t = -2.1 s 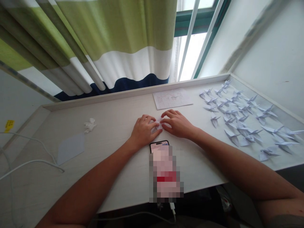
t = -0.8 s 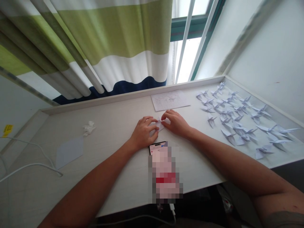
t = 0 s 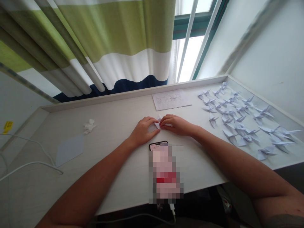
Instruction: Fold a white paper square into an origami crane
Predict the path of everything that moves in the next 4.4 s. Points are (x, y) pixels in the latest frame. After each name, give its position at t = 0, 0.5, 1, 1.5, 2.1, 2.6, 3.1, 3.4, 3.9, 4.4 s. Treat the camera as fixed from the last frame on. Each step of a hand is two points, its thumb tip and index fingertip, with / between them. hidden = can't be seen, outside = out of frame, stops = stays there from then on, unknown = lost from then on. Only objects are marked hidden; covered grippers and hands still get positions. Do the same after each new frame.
right hand: (161, 127)/(161, 130) (160, 124)/(161, 127) (162, 120)/(163, 122) (164, 127)/(158, 123) (164, 124)/(160, 124) (163, 123)/(162, 122) stops

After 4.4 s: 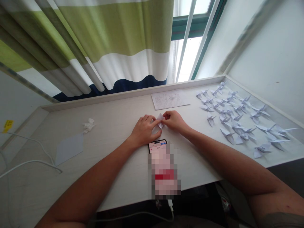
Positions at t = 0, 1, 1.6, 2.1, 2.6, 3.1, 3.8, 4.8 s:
right hand: (162, 121)/(163, 121) (161, 126)/(156, 126) (160, 124)/(159, 124) (161, 124)/(159, 123) (163, 122)/(160, 122) (165, 122)/(162, 124) (164, 122)/(164, 124) (164, 118)/(163, 120)

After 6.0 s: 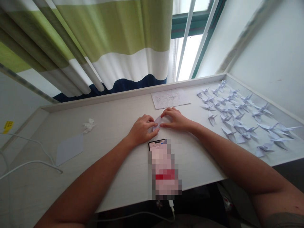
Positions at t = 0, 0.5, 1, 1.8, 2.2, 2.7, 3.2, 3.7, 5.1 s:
right hand: (160, 126)/(161, 120) (159, 125)/(160, 120) (158, 124)/(160, 119) (159, 122)/(160, 119) (159, 123)/(160, 119) (159, 123)/(160, 119) (159, 123)/(160, 119) (159, 124)/(161, 119) (159, 119)/(160, 116)

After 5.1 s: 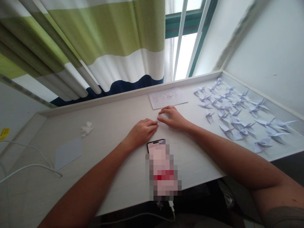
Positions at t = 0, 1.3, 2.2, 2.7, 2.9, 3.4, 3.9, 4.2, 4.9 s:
folded white origami paper: (157, 122) (155, 125) (154, 123) (155, 127) stops
left hand: (157, 129)/(160, 129) (152, 122)/(153, 115) (157, 124)/(155, 125) (160, 126)/(160, 129) (160, 126)/(159, 130) (159, 126)/(159, 129) (159, 127)/(159, 129) (159, 127)/(160, 130) (160, 129)/(160, 133)
right hand: (157, 119)/(158, 116) (158, 119)/(159, 118) (152, 122)/(157, 123) (152, 124)/(156, 125) (153, 122)/(156, 118) (154, 123)/(156, 124) (154, 123)/(155, 124) (155, 122)/(156, 124) (156, 124)/(157, 126)

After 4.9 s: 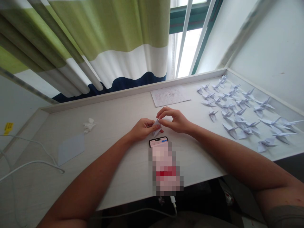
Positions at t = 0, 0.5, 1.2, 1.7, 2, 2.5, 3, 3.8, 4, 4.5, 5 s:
folded white origami paper: (157, 127) (157, 126) (156, 126) (157, 126) (156, 125) (156, 122) (159, 121) (156, 122) stops
left hand: (163, 127)/(162, 130) (162, 126)/(162, 129) (163, 126)/(162, 130) (163, 127)/(162, 131) (162, 126)/(161, 130) (162, 122)/(160, 123) (159, 120)/(156, 120) (155, 122)/(157, 124) (155, 123)/(156, 125) (155, 123)/(155, 125) (154, 120)/(154, 124)
right hand: (159, 121)/(159, 123) (158, 117)/(157, 120) (157, 121)/(159, 123) (164, 107)/(160, 116) (158, 119)/(159, 121) (161, 111)/(160, 116) (161, 115)/(162, 119) (161, 124)/(158, 126) (159, 123)/(157, 125) (158, 121)/(158, 124) (157, 121)/(158, 124)

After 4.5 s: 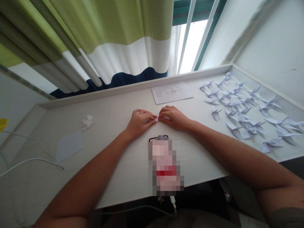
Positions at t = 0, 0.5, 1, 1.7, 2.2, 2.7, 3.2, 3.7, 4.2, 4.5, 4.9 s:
left hand: (156, 121)/(155, 123) (155, 118)/(155, 122) (155, 118)/(156, 116) (152, 117)/(156, 116) (152, 117)/(156, 116) (153, 121)/(157, 121) (154, 121)/(158, 118) (153, 115)/(154, 111) (154, 118)/(157, 117) (153, 117)/(155, 114) (153, 119)/(156, 120)
right hand: (159, 119)/(158, 122) (157, 119)/(159, 122) (158, 119)/(160, 120) (159, 119)/(157, 116) (165, 118)/(158, 115) (165, 118)/(158, 119) (162, 114)/(159, 117) (159, 116)/(156, 113) (160, 118)/(157, 118) (160, 116)/(157, 113) (159, 120)/(157, 122)

